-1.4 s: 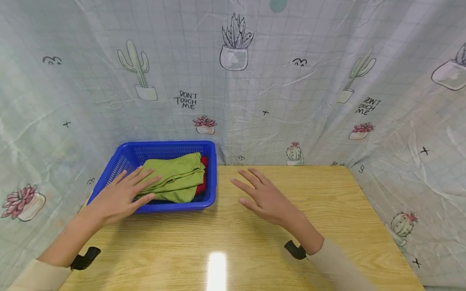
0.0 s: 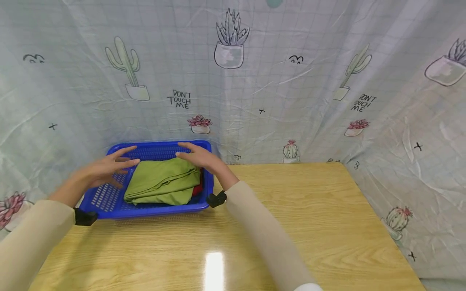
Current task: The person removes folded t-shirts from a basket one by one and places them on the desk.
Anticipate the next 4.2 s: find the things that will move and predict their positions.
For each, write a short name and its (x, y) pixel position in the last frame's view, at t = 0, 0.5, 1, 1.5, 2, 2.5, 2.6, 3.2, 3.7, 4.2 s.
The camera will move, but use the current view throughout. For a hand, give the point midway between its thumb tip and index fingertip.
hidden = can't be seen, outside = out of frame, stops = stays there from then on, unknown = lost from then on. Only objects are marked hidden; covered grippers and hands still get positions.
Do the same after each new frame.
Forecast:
folded green t-shirt: (163, 181) (163, 181) (160, 180) (160, 180) (162, 180) (160, 180) (160, 179) (169, 162) (187, 161) (209, 162)
left hand: (134, 155) (142, 165) (146, 166) (150, 164) (147, 168) (147, 168) (148, 166) (148, 153) (162, 151) (182, 154)
right hand: (175, 149) (175, 157) (172, 160) (172, 159) (171, 162) (169, 168) (170, 167) (175, 146) (190, 144) (212, 146)

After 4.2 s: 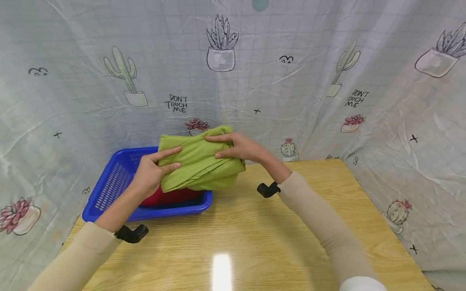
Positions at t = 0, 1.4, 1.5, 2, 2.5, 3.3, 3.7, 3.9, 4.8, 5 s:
folded green t-shirt: (201, 161) (263, 159) (266, 159) (284, 160) (286, 169) (281, 175) stops
left hand: (180, 156) (238, 158) (242, 158) (260, 159) (268, 165) (264, 170) (264, 169) (260, 163) (181, 162) (166, 163)
right hand: (208, 147) (271, 148) (275, 148) (291, 146) (293, 152) (287, 165) (287, 164) (287, 163) (242, 165) (231, 162)

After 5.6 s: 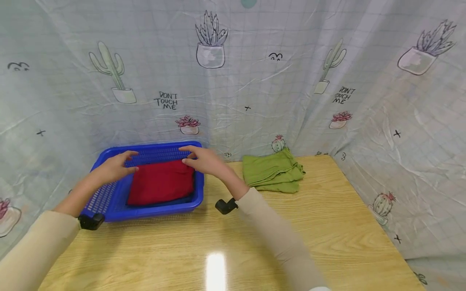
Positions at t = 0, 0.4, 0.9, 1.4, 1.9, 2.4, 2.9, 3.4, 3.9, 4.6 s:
folded red t-shirt: (162, 183) (162, 183) (162, 183) (160, 182) (159, 182) (156, 181) (157, 181) (155, 172) (161, 162) (181, 162)
left hand: (135, 161) (134, 154) (139, 166) (138, 170) (145, 174) (151, 173) (150, 174) (146, 166) (147, 153) (164, 154)
right hand: (178, 155) (169, 157) (169, 163) (170, 162) (167, 163) (165, 169) (166, 172) (163, 164) (172, 154) (192, 153)

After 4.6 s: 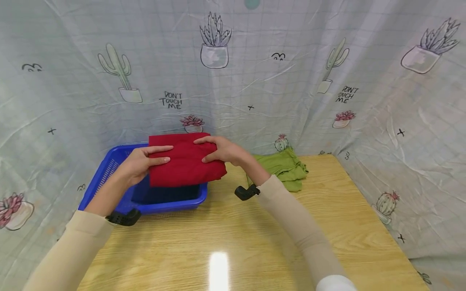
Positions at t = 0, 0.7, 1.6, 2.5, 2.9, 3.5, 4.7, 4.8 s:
folded red t-shirt: (185, 160) (199, 168) (232, 173) (273, 188) (298, 193) (325, 197) (334, 201) (335, 201)
left hand: (169, 152) (182, 159) (211, 167) (258, 188) (286, 197) (311, 199) stops
right hand: (196, 152) (210, 158) (241, 165) (280, 182) (303, 185) (331, 188) (346, 193) (346, 193)

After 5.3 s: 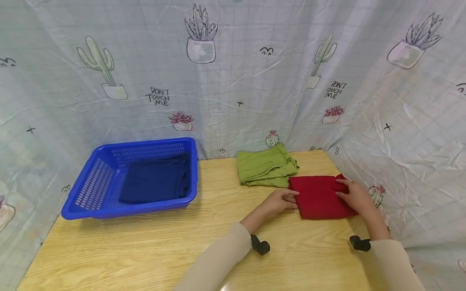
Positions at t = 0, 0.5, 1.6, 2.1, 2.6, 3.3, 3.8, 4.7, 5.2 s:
left hand: (297, 200) (262, 197) (183, 184) (144, 167) (121, 148) (130, 163) (135, 173) (132, 177) (133, 178)
right hand: (336, 187) (315, 180) (233, 186) (208, 174) (174, 158) (157, 160) (164, 167) (162, 173) (156, 169)

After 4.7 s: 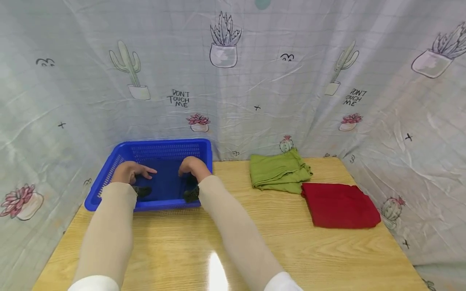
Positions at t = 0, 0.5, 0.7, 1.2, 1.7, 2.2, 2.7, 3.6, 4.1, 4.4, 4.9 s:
folded navy t-shirt: (167, 179) (166, 179) (166, 179) (165, 178) (164, 178) (161, 170) (167, 164) (183, 164) (199, 169) (208, 175) (219, 182)
left hand: (150, 175) (150, 176) (150, 175) (150, 176) (147, 173) (143, 157) (147, 150) (163, 160) (178, 169) (188, 175) (199, 180)
right hand: (178, 172) (173, 168) (171, 168) (170, 170) (169, 170) (171, 156) (177, 149) (194, 152) (210, 160) (218, 164) (229, 169)

